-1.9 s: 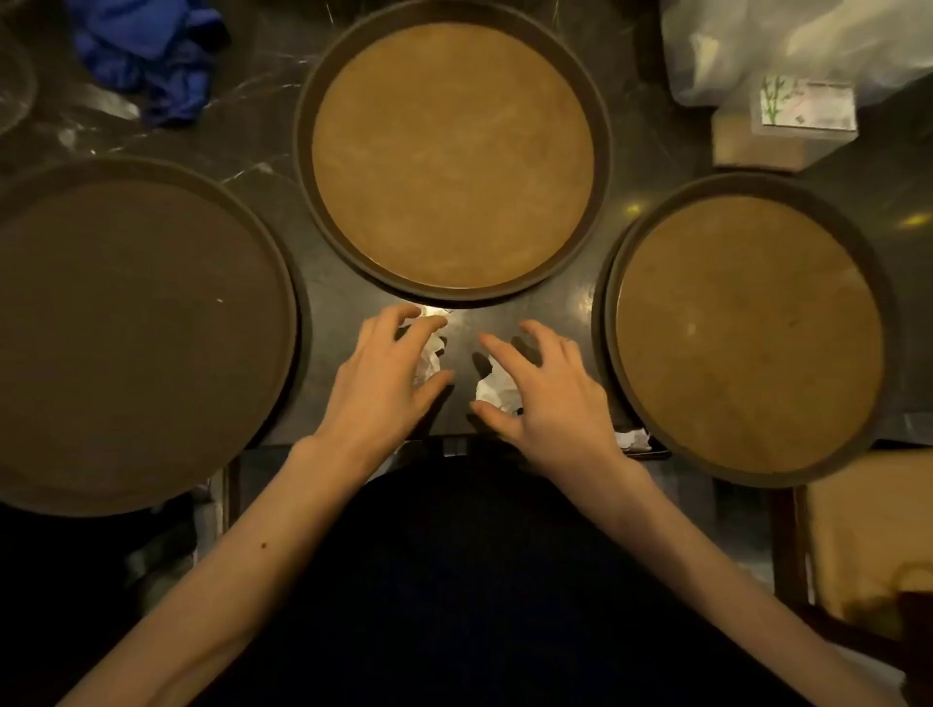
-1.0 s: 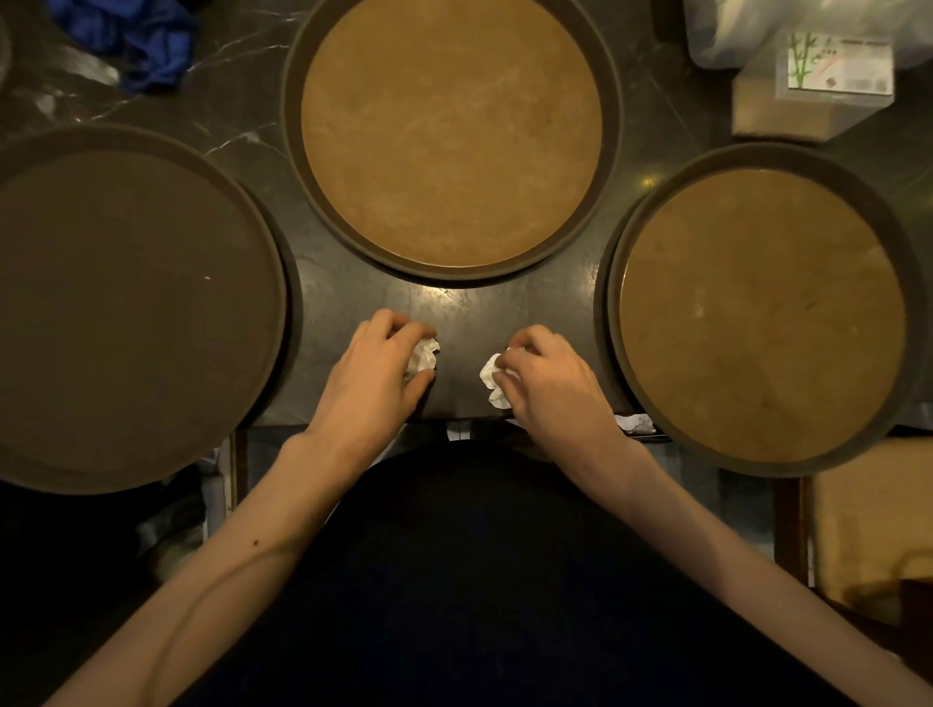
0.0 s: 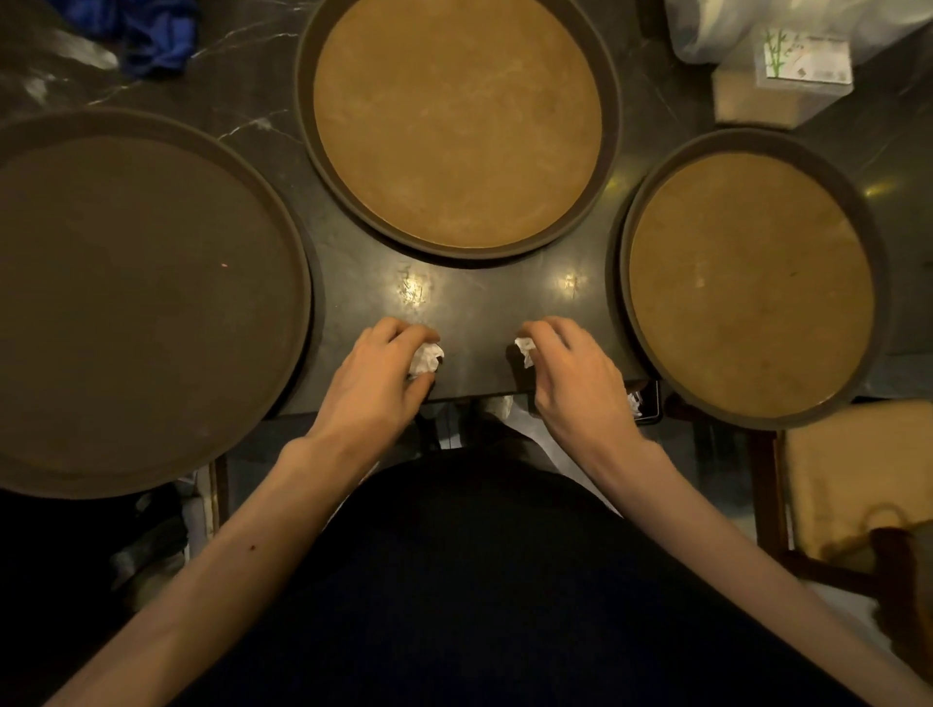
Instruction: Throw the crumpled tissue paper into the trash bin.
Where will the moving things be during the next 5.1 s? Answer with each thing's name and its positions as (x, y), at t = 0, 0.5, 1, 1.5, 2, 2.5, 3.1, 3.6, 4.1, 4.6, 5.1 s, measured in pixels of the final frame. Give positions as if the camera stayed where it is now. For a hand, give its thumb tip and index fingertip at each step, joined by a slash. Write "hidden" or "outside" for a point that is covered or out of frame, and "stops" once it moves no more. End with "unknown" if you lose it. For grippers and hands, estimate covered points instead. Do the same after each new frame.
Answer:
crumpled white tissue: (426, 359) (487, 407) (699, 578) (769, 687) (723, 693) (789, 600) (694, 456) (619, 415) (604, 406) (608, 407) (621, 415)
crumpled white tissue: (526, 351) (573, 404) (791, 582) (854, 701) outside (852, 620) (738, 465) (654, 419) stops
left hand: (432, 372)/(437, 335) (492, 421)/(506, 386) (705, 596)/(720, 561) (772, 701)/(786, 661) outside/(741, 670) (796, 611)/(793, 582) (703, 464)/(693, 445) (623, 422)/(620, 405) (607, 412)/(603, 401) (611, 414)/(603, 397) (648, 435)/(638, 421)
right hand: (541, 361)/(524, 336) (575, 413)/(563, 388) (773, 593)/(762, 561) (821, 685)/(818, 657) outside/(775, 684) (825, 606)/(816, 582) (724, 464)/(719, 447) (646, 419)/(645, 405) (636, 416)/(637, 398) (640, 419)/(641, 397) (673, 450)/(674, 425)

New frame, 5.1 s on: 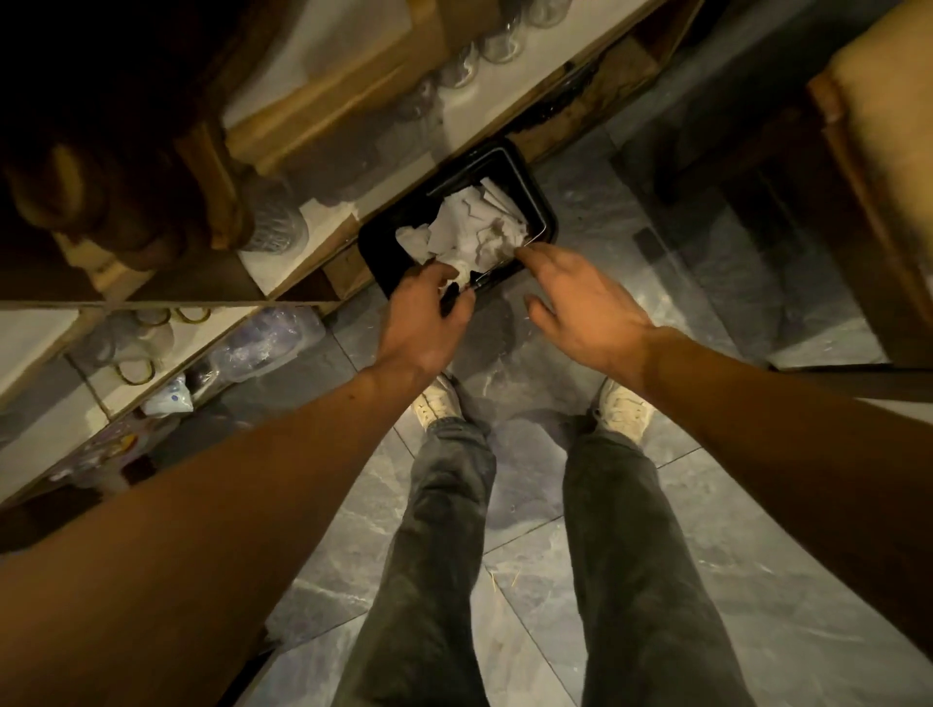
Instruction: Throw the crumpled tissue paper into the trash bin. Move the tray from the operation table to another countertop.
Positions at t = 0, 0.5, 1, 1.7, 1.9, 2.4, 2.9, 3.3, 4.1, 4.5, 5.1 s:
left hand: (468, 287)/(454, 270) (479, 439)/(451, 376) unknown
right hand: (530, 291)/(520, 239) (579, 400)/(551, 301) unknown

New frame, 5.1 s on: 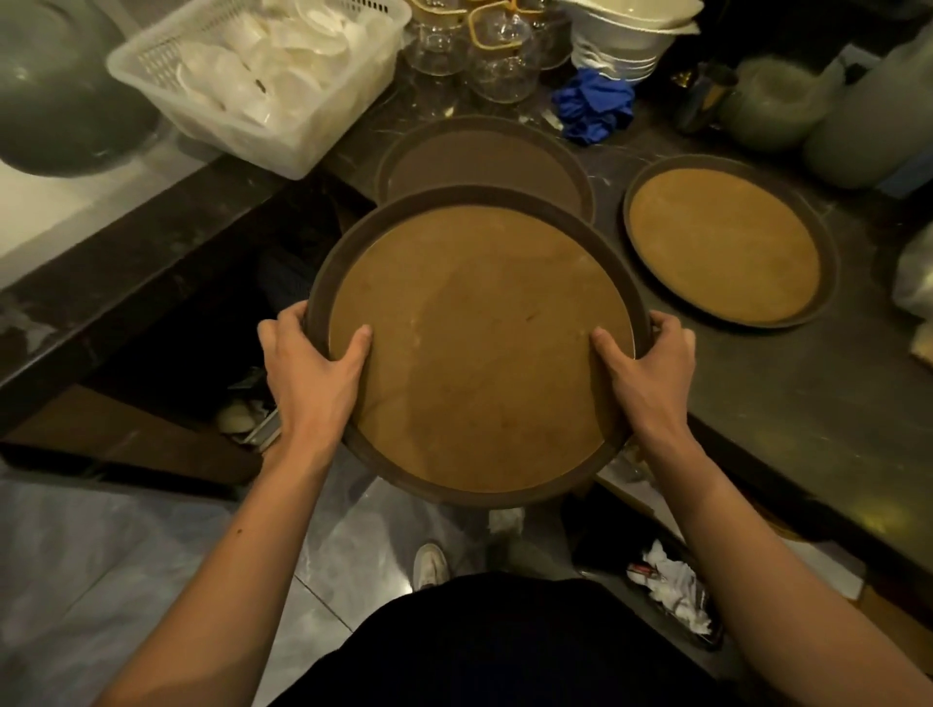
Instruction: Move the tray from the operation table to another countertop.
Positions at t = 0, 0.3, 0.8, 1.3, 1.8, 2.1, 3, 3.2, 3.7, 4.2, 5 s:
round tray with brown liner: (480, 346) (494, 283) (508, 232) (488, 210) (484, 208) (484, 210) (482, 199) stops
left hand: (367, 319)/(309, 299) (400, 256)/(343, 238) (427, 203)/(385, 189) (414, 183)/(379, 168) (411, 185)/(377, 166) (410, 184)/(375, 167) (416, 197)/(390, 161) (453, 194)/(432, 164) (650, 233)/(639, 202) (685, 200)/(669, 165) (689, 199)/(649, 162)
right hand: (597, 321)/(642, 305) (598, 261)/(635, 255) (596, 205)/(625, 201) (570, 191)/(600, 193) (560, 192)/(596, 193) (563, 191)/(597, 192) (579, 210)/(600, 197) (592, 214)/(604, 199) (725, 256)/(740, 233) (810, 253)/(854, 234) (814, 259)/(854, 264)

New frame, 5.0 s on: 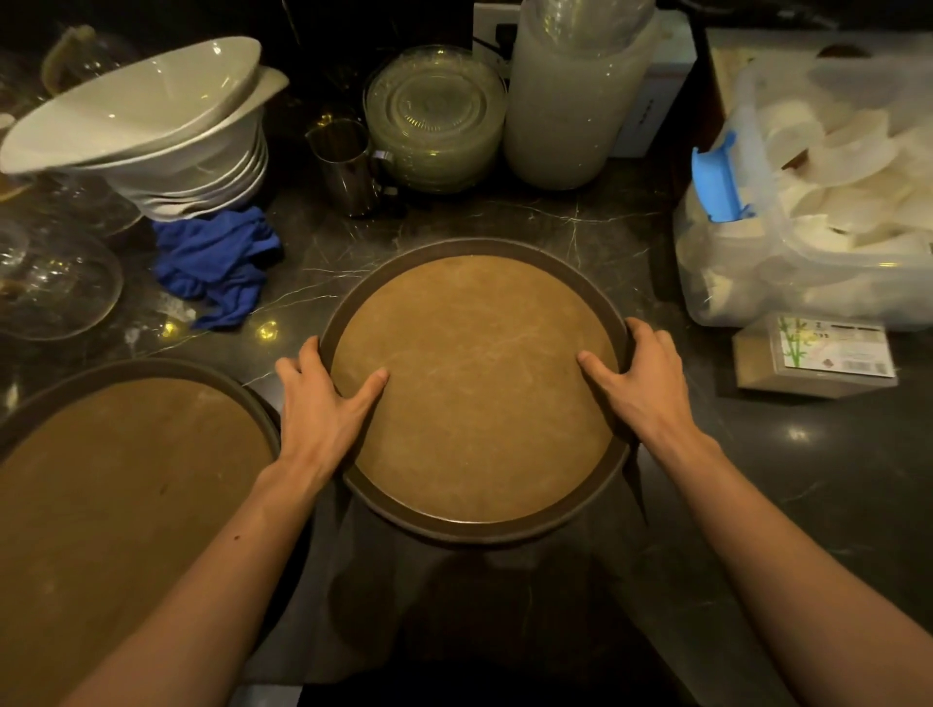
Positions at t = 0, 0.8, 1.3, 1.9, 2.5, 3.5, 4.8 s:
round tray with tan liner: (475, 388) (411, 426) (77, 583) outside (138, 547) (146, 547) (147, 534)
left hand: (388, 371)/(314, 332) (244, 450)/(117, 401) outside outside outside outside outside
right hand: (582, 353)/(631, 315) (565, 375)/(628, 301) (225, 507)/(306, 405) (95, 554)/(173, 467) (234, 448)/(272, 397) (237, 449)/(258, 409) (235, 442)/(268, 401)

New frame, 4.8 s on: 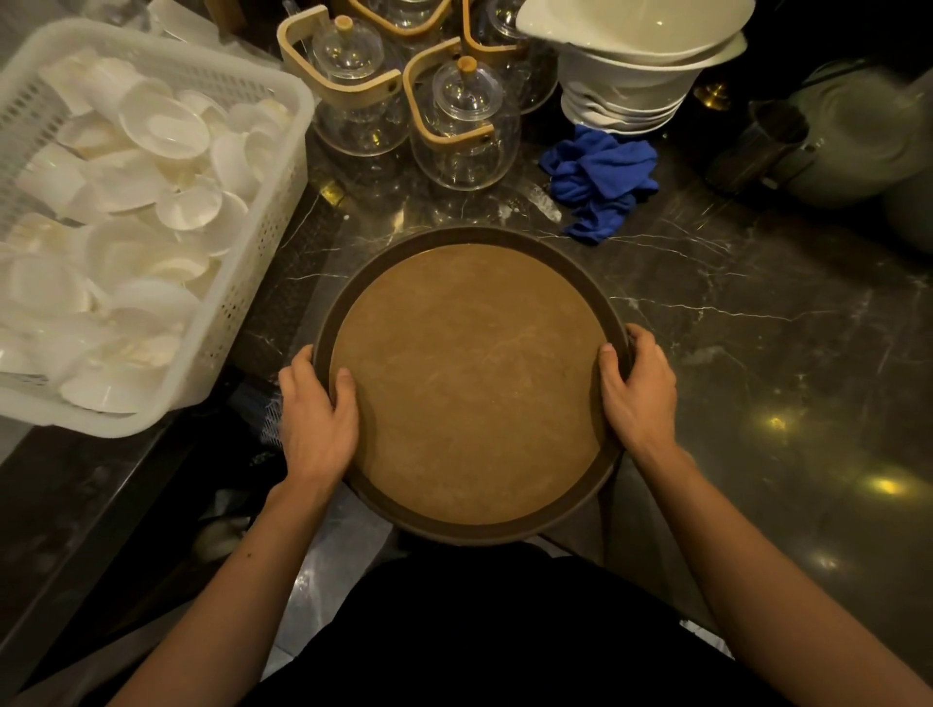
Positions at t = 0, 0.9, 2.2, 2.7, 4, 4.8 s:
round tray with tan liner: (472, 385) (472, 396) outside hidden hidden hidden
left hand: (346, 367)/(311, 343) (360, 379)/(320, 347) unknown
right hand: (604, 346)/(626, 324) (599, 372)/(638, 340) outside unknown

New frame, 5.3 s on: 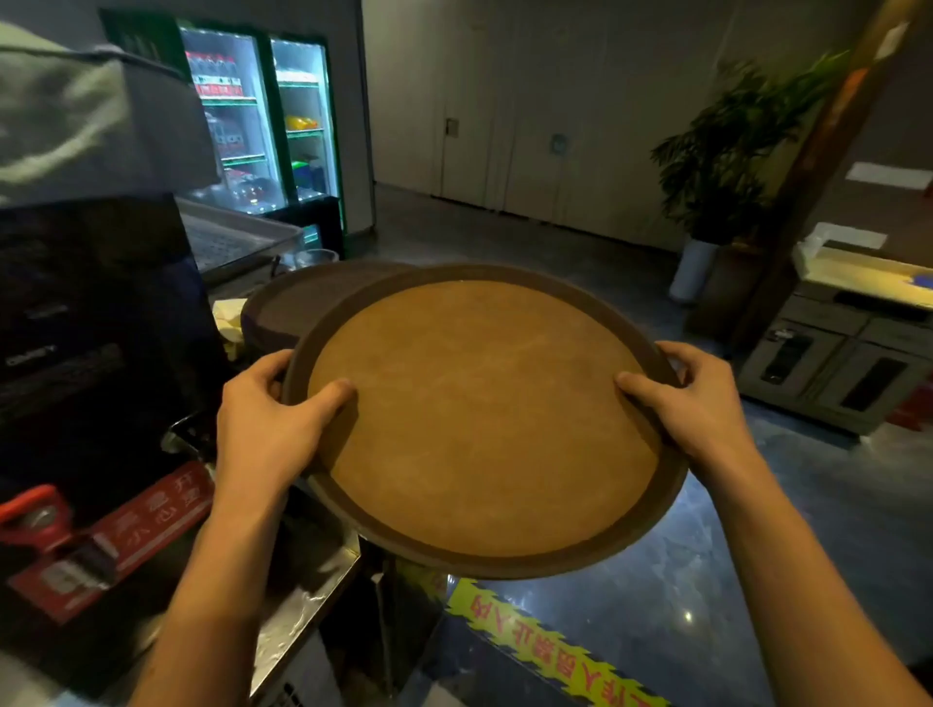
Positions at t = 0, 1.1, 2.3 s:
round tray with tan liner: (484, 418) (392, 319) (376, 308)
left hand: (357, 376)/(319, 341) (300, 321)/(281, 330) (289, 319)/(268, 308)
right hand: (614, 368)/(648, 335) (424, 273)/(441, 276) (471, 282)/(463, 292)

